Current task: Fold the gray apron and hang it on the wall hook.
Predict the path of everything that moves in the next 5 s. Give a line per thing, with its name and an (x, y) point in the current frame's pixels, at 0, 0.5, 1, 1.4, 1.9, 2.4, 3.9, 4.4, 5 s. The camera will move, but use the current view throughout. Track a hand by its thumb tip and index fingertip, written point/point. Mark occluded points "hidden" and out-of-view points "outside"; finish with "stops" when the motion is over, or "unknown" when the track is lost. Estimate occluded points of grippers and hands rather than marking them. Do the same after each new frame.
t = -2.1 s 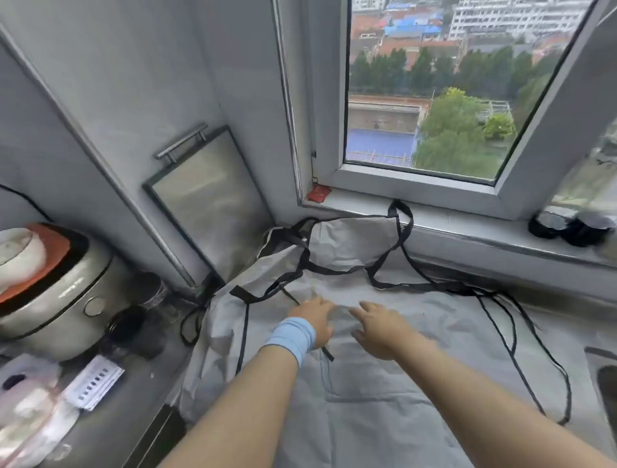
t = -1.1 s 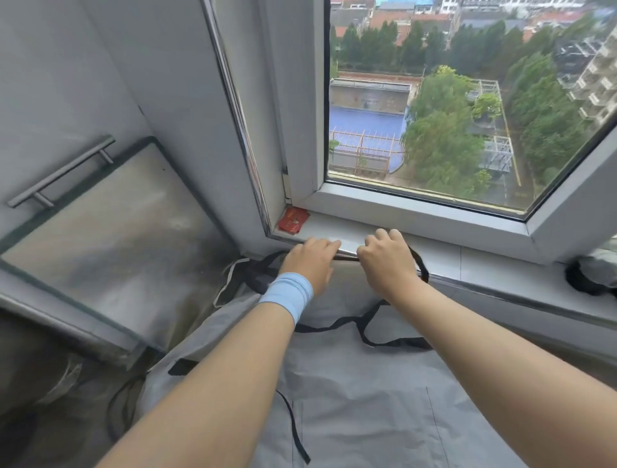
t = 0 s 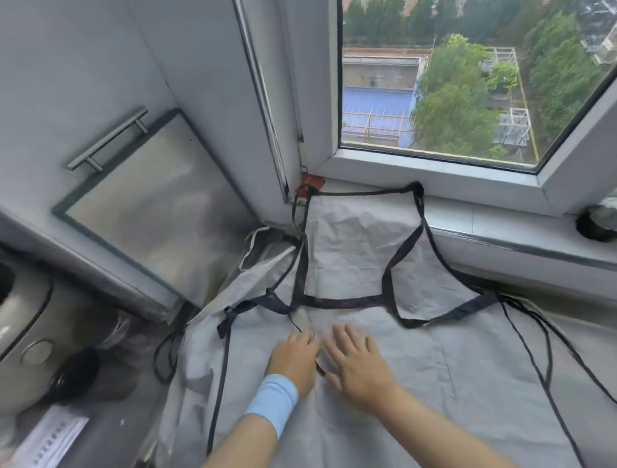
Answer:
gray and beige apron with black trim: (376, 352) (376, 352) (376, 352) (379, 369) (371, 425) (412, 398) (362, 366) (386, 389) (404, 455)
left hand: (312, 355)/(316, 346) (319, 347)/(318, 316) (258, 385)/(257, 353) (240, 463)/(219, 454) outside/(268, 448) outside/(422, 461) (378, 395)/(379, 375) outside (473, 454)/outside
right hand: (335, 383)/(336, 360) (328, 390)/(325, 360) (335, 384)/(327, 346) outside/(318, 436) (317, 465)/(313, 449) (454, 458)/(454, 467) (449, 428)/(443, 395) outside outside

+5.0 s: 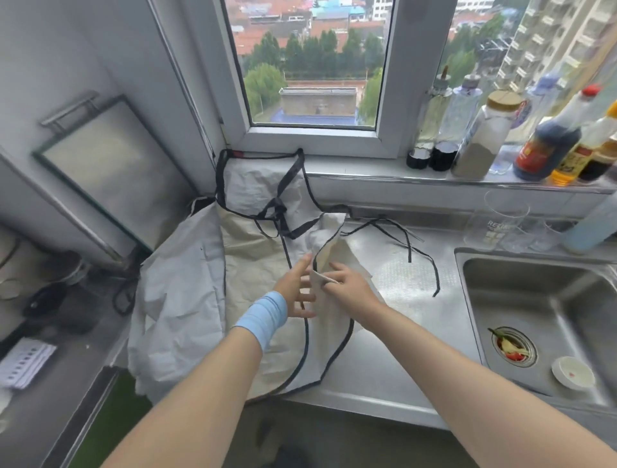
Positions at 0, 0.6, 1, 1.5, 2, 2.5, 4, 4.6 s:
gray and beige apron with black trim: (284, 275) (265, 278) (265, 270) (261, 269) (260, 266) (257, 262) (267, 250) (281, 255)
left hand: (314, 254)/(323, 274) (229, 307)/(222, 306) (261, 265)/(267, 253) (267, 245)/(265, 251) (196, 233)/(200, 237) (232, 242)/(238, 244) (281, 186)/(279, 193) (277, 234)/(283, 232)
right hand: (321, 286)/(304, 278) (271, 311)/(263, 302) (296, 256)/(295, 248) (283, 261)/(281, 266) (250, 242)/(241, 241) (252, 238)/(256, 237) (283, 232)/(285, 218) (312, 237)/(320, 217)

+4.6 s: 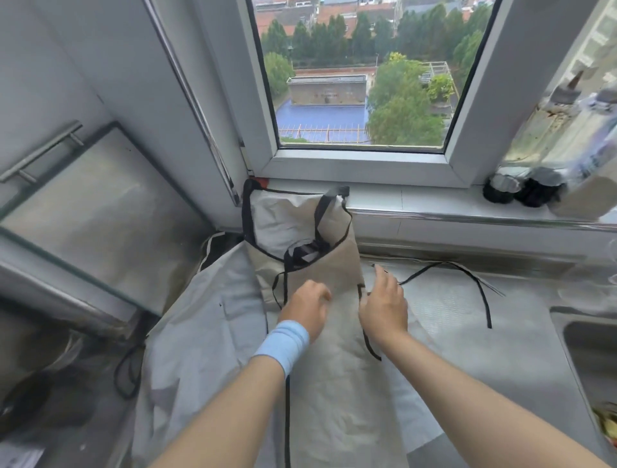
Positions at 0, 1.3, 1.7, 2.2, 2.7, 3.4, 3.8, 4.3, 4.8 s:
gray and beige apron with black trim: (328, 328) (328, 372) (346, 442) (340, 391) (333, 378) (332, 366) (325, 364) (319, 360) (319, 356)
left hand: (323, 302)/(330, 297) outside outside (309, 386)/(318, 355) (312, 379)/(317, 366) (299, 317)/(314, 309) (274, 258)/(268, 262) (240, 238)/(255, 213) (240, 288)/(246, 256)
right hand: (365, 300)/(374, 271) outside outside (384, 365)/(377, 371) (350, 350)/(342, 349) (320, 268)/(310, 245) (327, 264)/(332, 236) (305, 254)/(316, 234) (294, 262)/(296, 265)

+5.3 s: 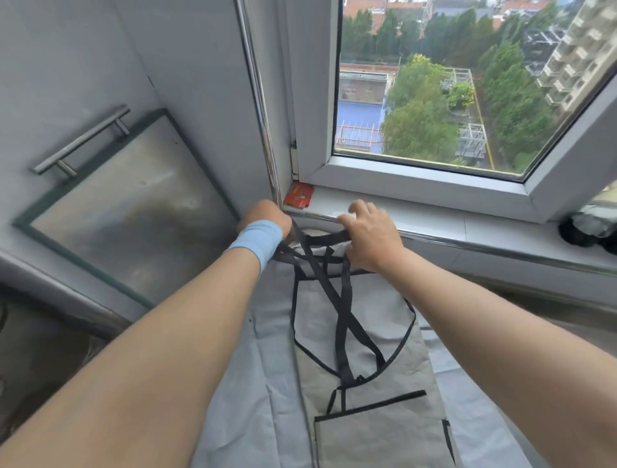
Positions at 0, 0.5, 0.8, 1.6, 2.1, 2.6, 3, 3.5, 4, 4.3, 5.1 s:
gray and beige apron with black trim: (366, 386) (364, 373) (361, 362) (379, 414) (392, 439) outside outside (379, 421) (372, 422) (377, 428) (387, 459)
left hand: (276, 224)/(281, 225) (315, 232)/(329, 232) (320, 215)/(326, 189) (377, 444)/(387, 426) outside outside outside (329, 381)/(324, 376) (365, 408)/(354, 363) (347, 412)/(338, 380) outside
right hand: (355, 242)/(342, 220) (360, 209)/(361, 214) (342, 195)/(330, 166) (405, 449)/(388, 413) outside outside outside (397, 366)/(395, 362) (385, 386)/(376, 367) (404, 390)/(397, 361) outside/(400, 457)

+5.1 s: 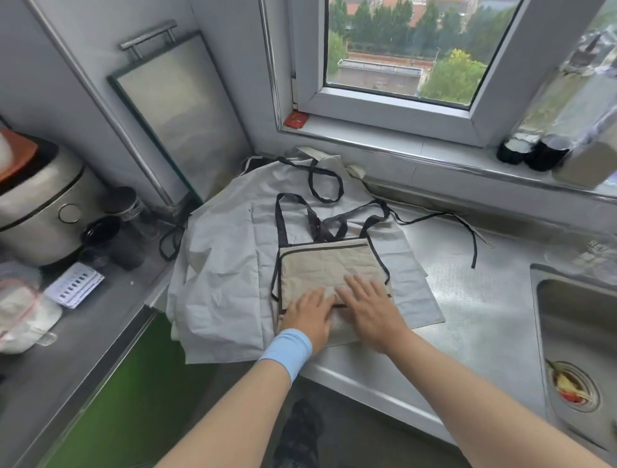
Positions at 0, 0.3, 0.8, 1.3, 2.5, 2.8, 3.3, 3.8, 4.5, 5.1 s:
gray and beige apron with black trim: (333, 285) (333, 285) (329, 278) (328, 266) (327, 261) (325, 262) (324, 258) (325, 262) (328, 261) (324, 255)
left hand: (330, 314)/(333, 291) (324, 344)/(317, 302) (323, 310)/(317, 303) (307, 263)/(302, 260) (326, 266)/(324, 257) (311, 265)/(312, 252) (304, 270)/(310, 267) (298, 268)/(296, 271) (309, 275)/(316, 269) (296, 256)/(293, 258)
right hand: (348, 313)/(342, 290) (347, 335)/(341, 297) (350, 308)/(344, 292) (347, 264)/(360, 260) (345, 238)/(350, 235) (334, 254)/(337, 235) (334, 269)/(337, 264) (338, 264)/(347, 270) (357, 275)/(348, 270) (355, 258)/(363, 265)

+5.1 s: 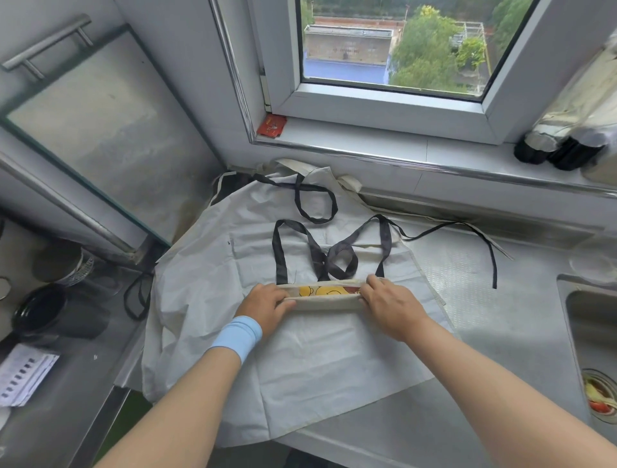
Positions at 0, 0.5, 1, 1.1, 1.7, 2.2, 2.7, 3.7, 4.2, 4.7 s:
gray and beige apron with black trim: (325, 295) (324, 289) (334, 288) (332, 288) (328, 282) (327, 303) (347, 330) (226, 278) (194, 237) (273, 257)
left hand: (292, 300)/(288, 300) (287, 279)/(287, 272) (323, 298)/(330, 274) (314, 300)/(320, 275) (309, 293)/(310, 288) (327, 325)/(348, 308) (369, 374)/(368, 358) (232, 335)/(250, 303) (203, 229)/(222, 236) (296, 300)/(296, 271)
right hand: (362, 296)/(371, 300) (357, 281)/(372, 278) (359, 284)/(356, 284) (360, 297)/(355, 282) (352, 286)/(353, 276) (359, 301)/(339, 251) (383, 288)/(357, 267) (276, 294)/(254, 270) (311, 207)/(299, 215) (289, 237)/(289, 177)

